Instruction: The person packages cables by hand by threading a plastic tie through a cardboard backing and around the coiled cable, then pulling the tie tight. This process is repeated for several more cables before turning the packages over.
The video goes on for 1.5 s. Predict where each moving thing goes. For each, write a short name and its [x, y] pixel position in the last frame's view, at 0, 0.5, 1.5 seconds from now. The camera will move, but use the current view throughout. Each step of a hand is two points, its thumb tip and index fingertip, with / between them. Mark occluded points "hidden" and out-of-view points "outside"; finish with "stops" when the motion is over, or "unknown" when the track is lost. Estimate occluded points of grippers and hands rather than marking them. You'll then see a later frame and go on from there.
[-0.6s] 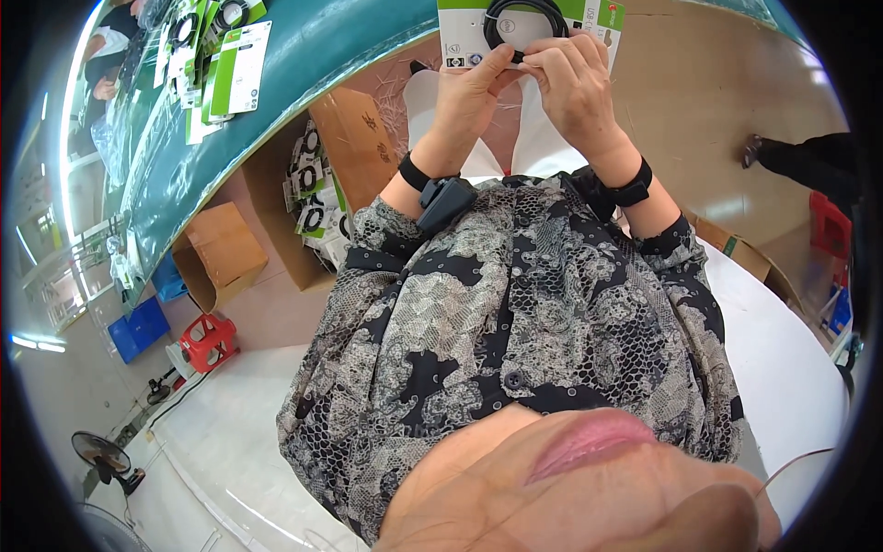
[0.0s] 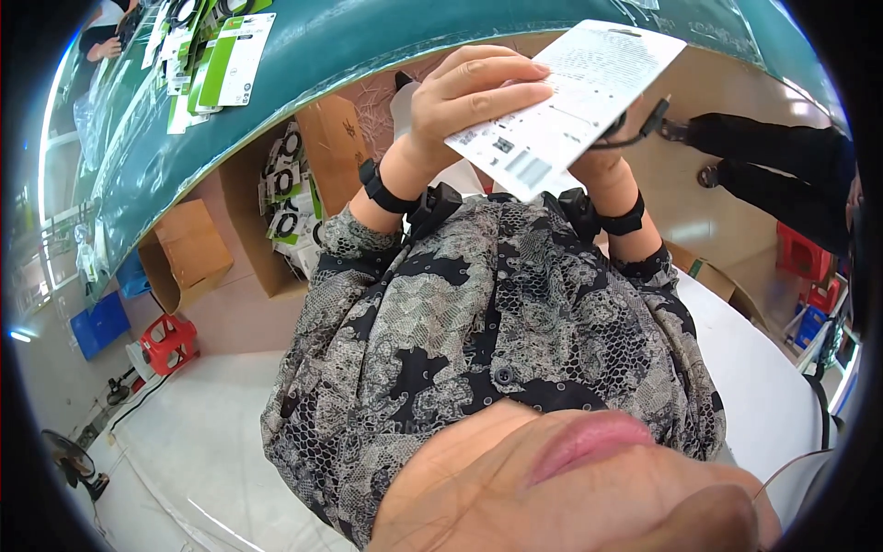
green and white card with coiled black cable: [568, 108] [554, 88] outside
left hand: [531, 117]/[539, 81] [503, 95]/[525, 61] outside
right hand: [539, 110]/[539, 91] [523, 111]/[521, 69] outside

